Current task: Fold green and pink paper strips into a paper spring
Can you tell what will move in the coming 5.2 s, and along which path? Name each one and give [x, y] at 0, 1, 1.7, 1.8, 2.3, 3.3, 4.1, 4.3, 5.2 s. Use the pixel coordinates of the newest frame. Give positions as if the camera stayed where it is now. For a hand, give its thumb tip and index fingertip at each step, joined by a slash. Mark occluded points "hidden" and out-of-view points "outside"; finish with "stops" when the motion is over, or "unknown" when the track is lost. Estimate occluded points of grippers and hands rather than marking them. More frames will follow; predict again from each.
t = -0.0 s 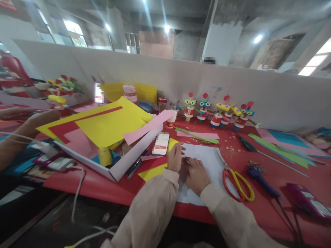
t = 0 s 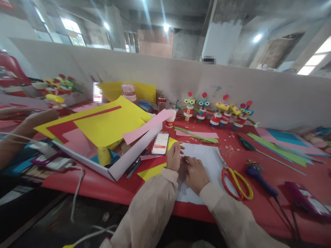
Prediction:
small green and pink folded paper spring: hidden [185, 159] [185, 157] [185, 156] [186, 157] [188, 144] [191, 146] [192, 146] [196, 146]
left hand: [178, 144]/[183, 144] [171, 144]/[174, 142] [183, 163]/[186, 150] [182, 162]/[185, 149] [183, 163]/[186, 151] [189, 147]/[186, 138] [187, 148]/[189, 142] stops
right hand: [187, 172]/[181, 163] [195, 167]/[193, 151] [195, 166]/[191, 155] [195, 166]/[190, 156] [195, 166]/[189, 157] [205, 145]/[201, 143] [193, 143]/[191, 144] [192, 147]/[192, 141] [194, 150]/[196, 142]

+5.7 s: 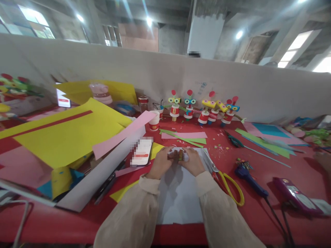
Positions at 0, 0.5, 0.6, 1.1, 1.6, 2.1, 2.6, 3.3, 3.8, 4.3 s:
small green and pink folded paper spring: [179, 156] [180, 156] [180, 156] [179, 149] [180, 149] [179, 153] stops
left hand: [171, 160]/[175, 148] [174, 160]/[174, 151] [177, 161]/[174, 152] [175, 153]/[176, 146] [175, 153]/[177, 146] [173, 158]/[174, 150] [173, 159]/[176, 147] [171, 156]/[177, 156] stops
right hand: [179, 162]/[179, 150] [181, 161]/[181, 149] [181, 160]/[181, 148] [183, 150]/[182, 144] [185, 147]/[183, 144] [180, 159]/[180, 149] [180, 160]/[178, 148] [181, 158]/[175, 152] [181, 159]/[175, 150] [182, 159]/[176, 149]

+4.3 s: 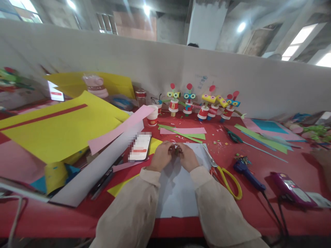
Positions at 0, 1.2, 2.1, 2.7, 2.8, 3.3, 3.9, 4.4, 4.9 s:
small green and pink folded paper spring: [176, 149] [176, 149] [177, 151] [176, 153] [176, 153] [162, 142] [162, 141] [175, 151] [176, 150]
left hand: [168, 151]/[174, 151] [169, 151]/[174, 149] [169, 155]/[175, 155] [171, 154]/[177, 154] [171, 154]/[176, 154] [161, 141]/[162, 139] [162, 141]/[162, 139] [169, 151]/[175, 150] [168, 153]/[175, 142]
right hand: [181, 154]/[175, 144] [179, 154]/[175, 147] [180, 156]/[175, 148] [180, 157]/[178, 144] [180, 157]/[179, 144] [175, 133]/[173, 131] [177, 133]/[175, 132] [179, 154]/[177, 144] [177, 155]/[175, 142]

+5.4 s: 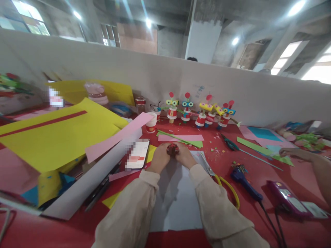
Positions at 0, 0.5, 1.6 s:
right hand: [176, 155]/[170, 145] [175, 153]/[175, 141] [180, 147]/[179, 146]

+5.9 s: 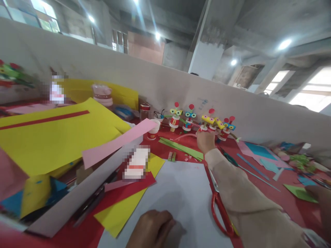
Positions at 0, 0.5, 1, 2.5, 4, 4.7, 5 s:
pink paper strip: hidden [165, 206] [164, 218] [168, 215] [175, 213] [169, 215] [165, 215]
right hand: [200, 138]/[198, 139] [175, 225]/[173, 223] [229, 217]/[230, 211] [190, 225]/[190, 228] [216, 227]/[208, 220] outside/[168, 225] outside/[167, 225]

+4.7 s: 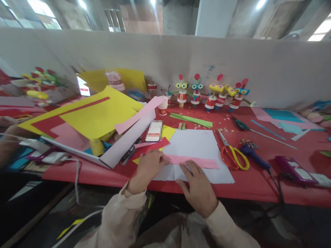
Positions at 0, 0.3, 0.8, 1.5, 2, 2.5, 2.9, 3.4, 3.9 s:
pink paper strip: [180, 161] [177, 160] [180, 160] [178, 160] [181, 160] [179, 155] [201, 163] [183, 163] [180, 165]
left hand: [169, 160]/[164, 162] [162, 160]/[158, 162] [160, 159]/[156, 161] [146, 158]/[150, 155] [144, 157]/[149, 154] [140, 158]/[142, 151] [184, 170]/[185, 161] [171, 161]/[176, 161] unknown
right hand: [180, 181]/[180, 165] [180, 181]/[179, 165] [177, 180]/[178, 164] [188, 180]/[187, 165] [212, 176]/[209, 167] [199, 167]/[199, 163] [187, 183]/[187, 187] [187, 181]/[184, 179] [195, 169]/[192, 166]

